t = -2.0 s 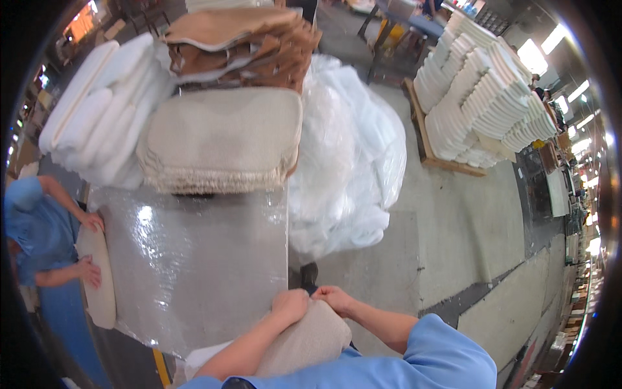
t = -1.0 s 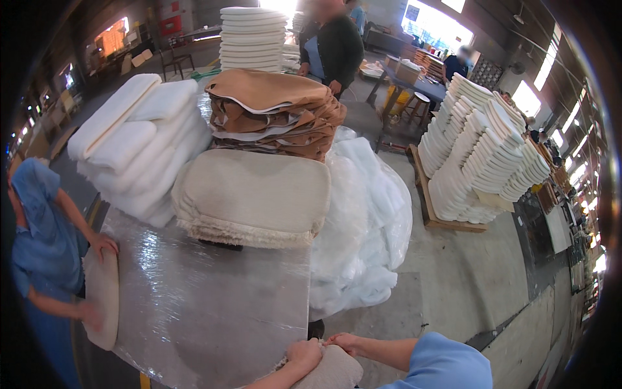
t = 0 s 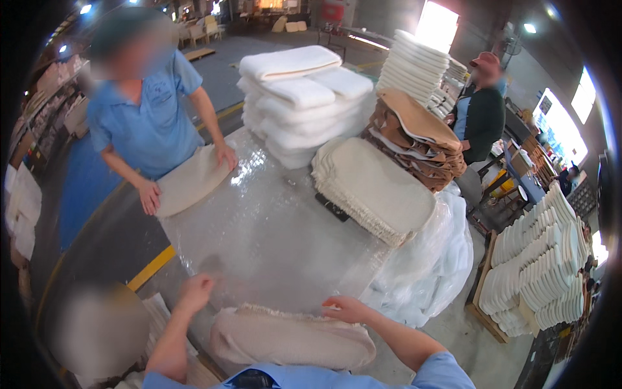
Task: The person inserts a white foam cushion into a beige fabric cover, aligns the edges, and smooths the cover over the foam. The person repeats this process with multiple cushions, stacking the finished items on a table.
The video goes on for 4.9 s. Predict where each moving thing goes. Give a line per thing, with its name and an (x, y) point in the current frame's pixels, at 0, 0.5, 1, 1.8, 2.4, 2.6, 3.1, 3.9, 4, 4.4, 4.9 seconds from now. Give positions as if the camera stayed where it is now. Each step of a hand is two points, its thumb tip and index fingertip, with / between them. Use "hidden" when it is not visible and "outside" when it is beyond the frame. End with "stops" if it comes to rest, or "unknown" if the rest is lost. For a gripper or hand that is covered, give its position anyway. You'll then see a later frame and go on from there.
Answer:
beige fabric-covered foam cushion: (292, 338) (297, 327) (318, 297) (291, 324) (298, 335) (299, 335) (299, 332) (294, 336) (294, 336) (311, 342) (310, 340)
left hand: (216, 287)/(211, 284) (277, 334)/(271, 319) (297, 288)/(287, 282) (306, 319)/(310, 317) (324, 316)/(318, 318) (320, 318)/(314, 318) (332, 319)/(321, 318) (314, 310)/(304, 314) (313, 311)/(304, 313) (365, 339)/(357, 331) (356, 341)/(349, 336)
right hand: (323, 314)/(324, 305) (299, 313)/(296, 315) (320, 301)/(311, 302) (289, 341)/(291, 329) (327, 341)/(329, 338) (332, 345)/(329, 348) (342, 343)/(337, 340) (357, 331)/(342, 328) (359, 330)/(343, 327) (358, 337)/(342, 333) (356, 341)/(338, 333)

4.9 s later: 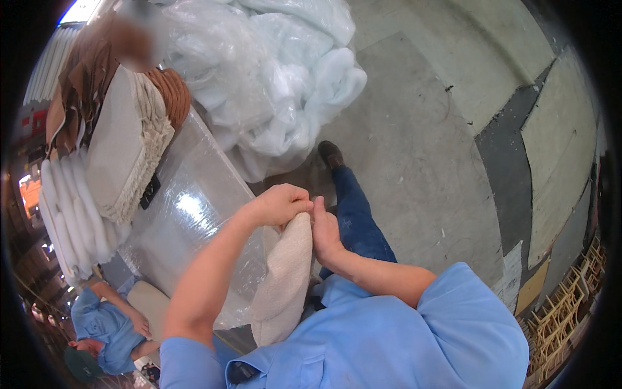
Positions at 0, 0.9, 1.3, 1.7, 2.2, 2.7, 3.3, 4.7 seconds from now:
beige fabric-covered foam cushion: (282, 279) (294, 280) (306, 274) (322, 271) (337, 274) (315, 277) (319, 269) (280, 273)
left hand: (312, 207)/(301, 214) (322, 207)/(317, 218) (309, 195)/(308, 205) (313, 197)/(312, 204) (321, 200)/(321, 208) (290, 235)/(290, 232) (275, 235)/(272, 238) (281, 280)/(280, 266)
right hand: (320, 196)/(299, 216) (326, 190)/(302, 209) (321, 187)/(310, 205) (309, 204)/(305, 213) (318, 193)/(310, 204) (313, 200)/(304, 212) (300, 217)/(301, 222) (291, 245)/(294, 228)

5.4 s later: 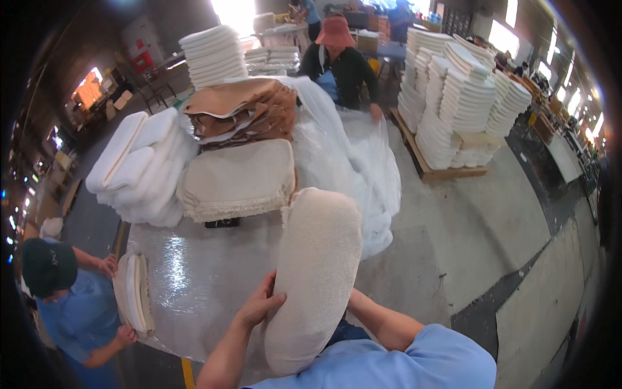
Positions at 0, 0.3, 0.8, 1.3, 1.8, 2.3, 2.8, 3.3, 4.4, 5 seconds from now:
beige fabric-covered foam cushion: (313, 277) (290, 291) (278, 339) (285, 328) (296, 333) (290, 334) (299, 335) (290, 338) (291, 349) (301, 338)
left hand: (284, 295)/(281, 272) (285, 280)/(292, 278) (278, 321)/(281, 318) (283, 302)/(281, 304) (297, 301)/(295, 297) (278, 330)/(271, 329) (307, 305)/(318, 297) (296, 306)/(298, 303) (306, 304)/(303, 300) (310, 304)/(307, 307)
right hand: (313, 284)/(299, 276) (295, 306)/(290, 275) (278, 354)/(281, 325) (317, 307)/(308, 304) (317, 319)/(306, 315) (312, 318)/(303, 316) (321, 320)/(313, 319) (322, 320)/(312, 318) (331, 326)/(324, 323) (337, 303)/(319, 303)

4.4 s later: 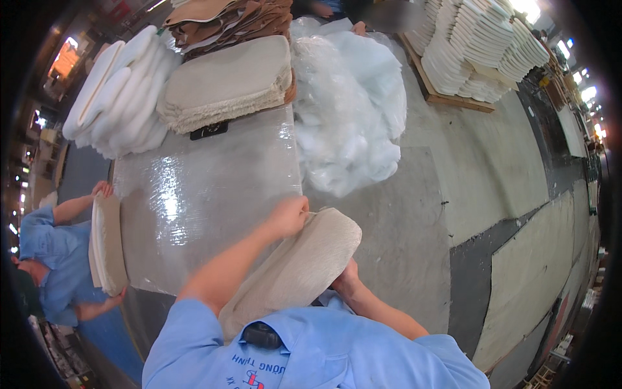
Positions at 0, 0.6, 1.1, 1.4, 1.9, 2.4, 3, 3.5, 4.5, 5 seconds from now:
beige fabric-covered foam cushion: (292, 272) (302, 258) (303, 263) (295, 270) (294, 272) (290, 271) (290, 265) (311, 263) (312, 268) (316, 268)
left hand: (308, 216)/(304, 212) (313, 217)/(309, 221) (306, 209)/(302, 215) (295, 235)/(287, 245) (275, 249)/(266, 252) (247, 268)/(245, 264) (302, 211)/(300, 211) (312, 208)/(306, 216) (325, 223)/(319, 227) (330, 220)/(324, 225)
right hand: (337, 244)/(328, 241) (343, 215)/(323, 215) (338, 220)/(319, 222) (338, 221)/(317, 223) (342, 219)/(322, 226) (343, 217)/(322, 220) (342, 218)/(319, 222) (331, 230)/(317, 232) (329, 214)/(327, 224) (338, 223)/(337, 231)

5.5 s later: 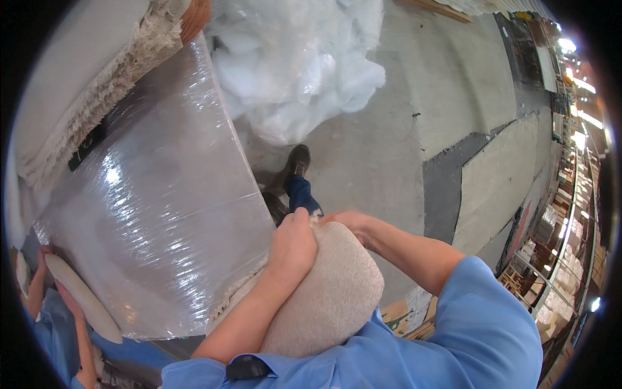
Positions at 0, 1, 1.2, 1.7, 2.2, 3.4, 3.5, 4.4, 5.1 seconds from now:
beige fabric-covered foam cushion: (319, 294) (297, 290) (305, 291) (295, 290) (315, 297) (285, 299) (285, 298) (236, 302) (273, 349)
left hand: (306, 224)/(302, 223) (315, 210)/(302, 215) (320, 208)/(310, 216) (312, 209)/(299, 218) (318, 216)/(310, 218) (219, 310)/(208, 305) (219, 306)/(211, 303) (179, 349)/(172, 328) (228, 335)/(248, 321)
right hand: (313, 224)/(308, 230) (317, 233)/(297, 244) (324, 239)/(305, 250) (305, 228)/(288, 236) (313, 218)/(304, 227) (304, 227)/(313, 227) (303, 228)/(314, 224) (278, 221)/(286, 219) (309, 308)/(276, 282)

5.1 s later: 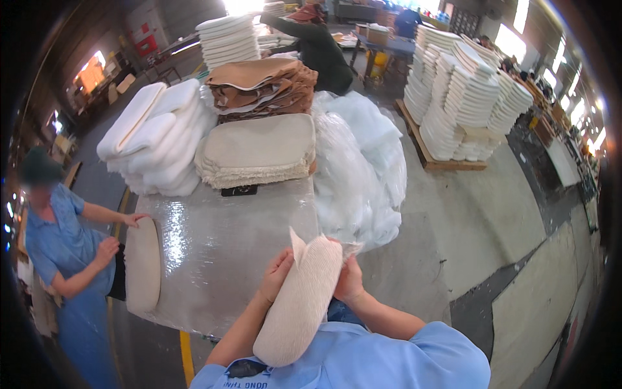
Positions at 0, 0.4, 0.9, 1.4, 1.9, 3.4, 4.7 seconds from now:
beige fabric-covered foam cushion: (299, 297) (305, 307) (317, 313) (304, 314) (308, 323) (255, 285) (312, 305)
left hand: (292, 252)/(302, 256) (303, 272)/(296, 281) (298, 296)/(289, 302) (267, 304)/(263, 314) (265, 306)/(262, 315) (256, 284)/(255, 274) (301, 283)/(296, 288)
right hand: (332, 252)/(322, 243) (322, 298)/(318, 288) (361, 270)/(359, 274) (306, 275)/(311, 272) (305, 278)/(310, 276) (253, 256)/(244, 254) (347, 284)/(335, 286)

